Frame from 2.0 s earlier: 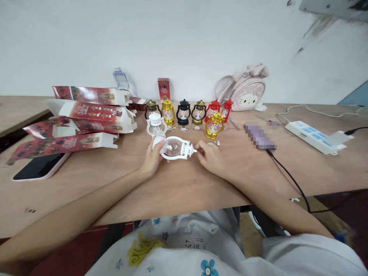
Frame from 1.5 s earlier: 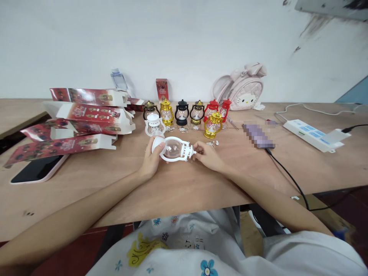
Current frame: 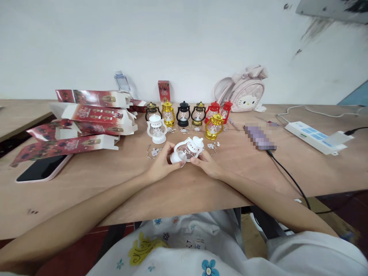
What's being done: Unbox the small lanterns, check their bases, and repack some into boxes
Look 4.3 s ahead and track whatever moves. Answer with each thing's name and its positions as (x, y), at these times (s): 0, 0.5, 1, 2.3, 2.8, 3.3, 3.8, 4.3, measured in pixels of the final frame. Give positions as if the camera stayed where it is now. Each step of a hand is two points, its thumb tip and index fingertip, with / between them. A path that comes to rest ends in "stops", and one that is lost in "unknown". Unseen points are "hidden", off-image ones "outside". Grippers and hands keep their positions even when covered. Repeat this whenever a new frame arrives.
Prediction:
white mini lantern: (186, 151) (185, 150) (187, 152) (196, 142) stops
red printed lantern box: (97, 118) (97, 118) (97, 118) (97, 118) (96, 119) (151, 122) (165, 134) (165, 137)
left hand: (185, 162)/(177, 153) (184, 162)/(178, 149) (183, 163)/(182, 146) (152, 136)/(156, 126) (126, 125)/(128, 112) (158, 144)/(156, 131) (173, 163)/(180, 155) (167, 155)/(173, 148)
right hand: (188, 159)/(181, 150) (186, 161)/(184, 145) (182, 162)/(185, 146) (203, 150)/(211, 130) (198, 157)/(200, 141) (195, 162)/(188, 157) (185, 173)/(175, 171) (190, 170)/(179, 167)

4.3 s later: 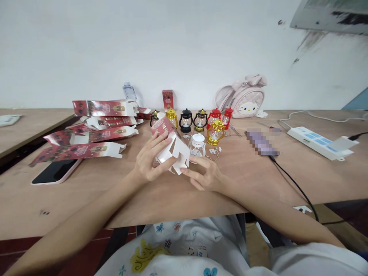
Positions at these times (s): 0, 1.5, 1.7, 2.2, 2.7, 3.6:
left hand: (171, 159)/(176, 152) (175, 165)/(169, 170) (175, 166)/(174, 167) (172, 165)/(175, 157) (175, 164)/(178, 149) (178, 166)/(178, 163)
right hand: (192, 174)/(182, 171) (193, 175)/(183, 172) (193, 174)/(182, 169) (191, 171)/(177, 167) stops

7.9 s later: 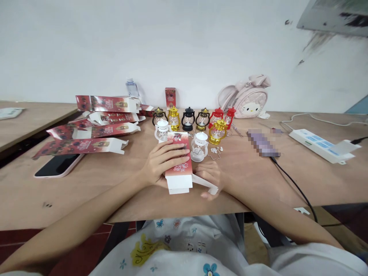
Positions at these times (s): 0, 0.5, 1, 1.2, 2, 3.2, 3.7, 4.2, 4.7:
white mini lantern: (199, 147) (199, 147) (199, 146) (200, 147) (171, 168) (178, 130) (182, 136) (184, 135) (186, 142)
red printed lantern box: (179, 163) (181, 166) (178, 167) (178, 167) (165, 145) (177, 157) (178, 158) (180, 158) (183, 161)
left hand: (180, 181)/(191, 160) (174, 163)/(187, 159) (174, 162)/(186, 158) (170, 158)/(184, 156) (164, 140)/(173, 132) (186, 156)/(176, 142) (187, 161)/(179, 145) (186, 159)/(179, 142) (187, 164)/(182, 141)
right hand: (202, 197)/(194, 184) (214, 175)/(196, 160) (196, 155)/(194, 142) (195, 154)/(191, 148) (165, 193)/(157, 181) (176, 140)/(171, 118) (178, 145)/(170, 125) (179, 145)/(175, 125) (181, 148)/(176, 143)

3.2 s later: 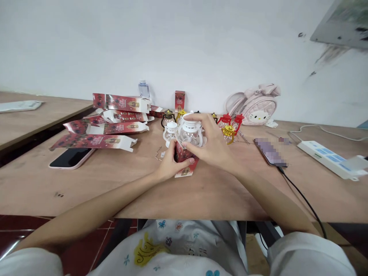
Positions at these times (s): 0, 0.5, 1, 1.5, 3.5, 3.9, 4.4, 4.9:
white mini lantern: (190, 133) (194, 139) (196, 138) (197, 145) hidden hidden hidden hidden
red printed lantern box: (185, 159) (186, 160) (188, 160) (191, 163) (191, 163) (191, 159) stops
left hand: (194, 159)/(184, 144) (194, 163)/(187, 147) (194, 161)/(187, 145) (195, 166)/(190, 144) unknown
right hand: (187, 142)/(184, 121) (189, 147)/(183, 128) (189, 147)/(187, 128) (191, 150)/(186, 145) (182, 161)/(176, 150) (190, 163)/(199, 137) (191, 166)/(193, 148) (191, 166)/(194, 148)

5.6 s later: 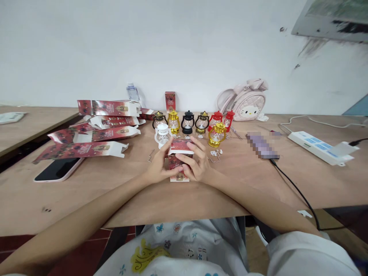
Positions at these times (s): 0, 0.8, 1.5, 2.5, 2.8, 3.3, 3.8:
left hand: (181, 167)/(175, 137) (181, 165)/(170, 132) (181, 166)/(174, 139) (181, 165)/(180, 151) (181, 164)/(179, 153) (182, 165)/(177, 148) (182, 165)/(178, 147)
right hand: (181, 167)/(175, 160) (182, 164)/(174, 149) (184, 165)/(177, 152) (190, 149)/(183, 141) (190, 147)/(179, 144) stops

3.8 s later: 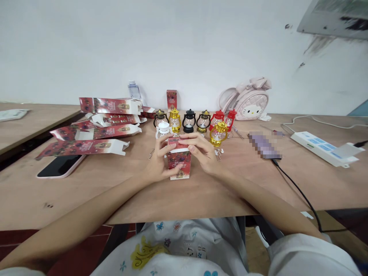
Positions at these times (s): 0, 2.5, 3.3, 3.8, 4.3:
red printed lantern box: (180, 158) hidden (181, 101) stops
gold mini lantern: (219, 134) (219, 134) (219, 134) (217, 134) (200, 167)
left hand: (183, 164)/(179, 146) (186, 178)/(191, 169) (185, 178)/(191, 169) (184, 177)/(192, 169) (184, 180)/(186, 147)

